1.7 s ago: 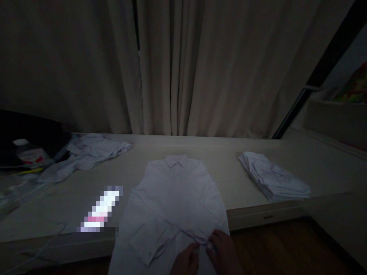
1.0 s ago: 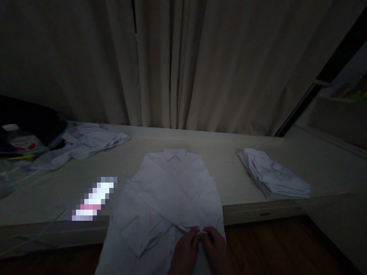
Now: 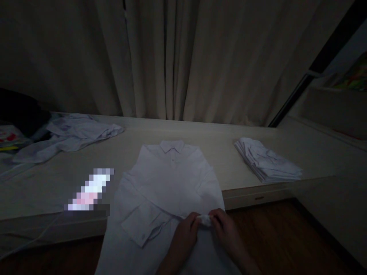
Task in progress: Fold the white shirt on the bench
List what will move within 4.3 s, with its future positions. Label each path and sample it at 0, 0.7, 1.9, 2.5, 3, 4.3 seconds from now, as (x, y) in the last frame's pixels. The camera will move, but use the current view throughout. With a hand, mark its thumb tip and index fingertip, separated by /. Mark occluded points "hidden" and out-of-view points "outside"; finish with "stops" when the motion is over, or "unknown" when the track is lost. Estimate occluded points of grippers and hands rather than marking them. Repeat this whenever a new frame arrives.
left hand: (202, 219)/(206, 223) (199, 218)/(202, 222) (200, 218)/(200, 208) (200, 222)/(202, 219) stops
right hand: (212, 217)/(208, 218) (213, 216)/(209, 217) (207, 220)/(205, 221) (204, 222)/(205, 222) (203, 223)/(205, 224) (206, 225)/(205, 226)

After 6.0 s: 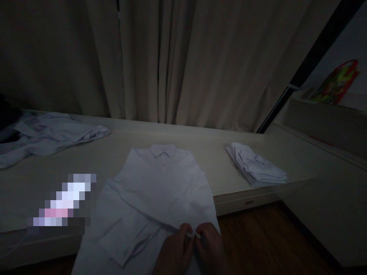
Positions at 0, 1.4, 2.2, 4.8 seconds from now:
white collared shirt: (153, 216) (158, 220) (159, 219) (160, 214)
left hand: (191, 237)/(194, 234) (106, 247)/(98, 243) outside/(124, 262) (101, 250)/(100, 252)
right hand: (199, 238)/(196, 237) (202, 234)/(204, 231) (192, 250)/(189, 238) (208, 223)/(209, 222)

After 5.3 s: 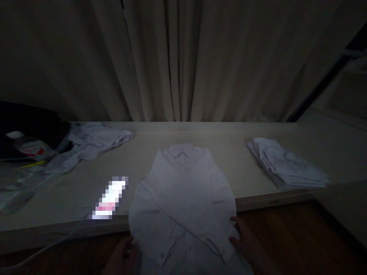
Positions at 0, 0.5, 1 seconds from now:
left hand: (138, 242)/(138, 239) (199, 231)/(203, 244) (202, 237)/(202, 243)
right hand: (234, 233)/(232, 220) (219, 248)/(214, 248) (221, 232)/(218, 222)

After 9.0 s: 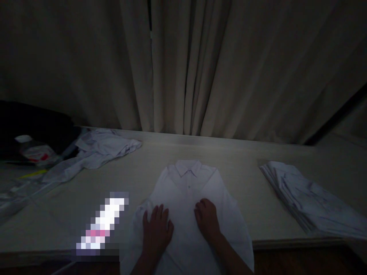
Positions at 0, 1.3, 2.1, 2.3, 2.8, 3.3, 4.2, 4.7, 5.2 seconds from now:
left hand: (168, 218)/(169, 209) (165, 214)/(165, 205) (165, 214)/(165, 205) (165, 214)/(165, 205) (165, 214)/(165, 205) (166, 213)/(165, 205) (141, 238)/(142, 225) unknown
right hand: (198, 209)/(197, 204) (185, 189)/(185, 187) (179, 199)/(180, 194) (187, 190)/(187, 186) (190, 186)/(189, 187) (202, 205)/(201, 204) (228, 245)/(227, 233) unknown

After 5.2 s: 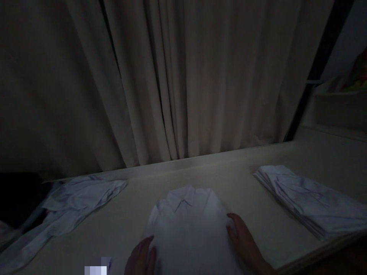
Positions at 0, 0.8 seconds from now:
left hand: (156, 242)/(156, 231) (158, 219)/(150, 211)
right hand: (230, 227)/(228, 216) (205, 213)/(209, 202)

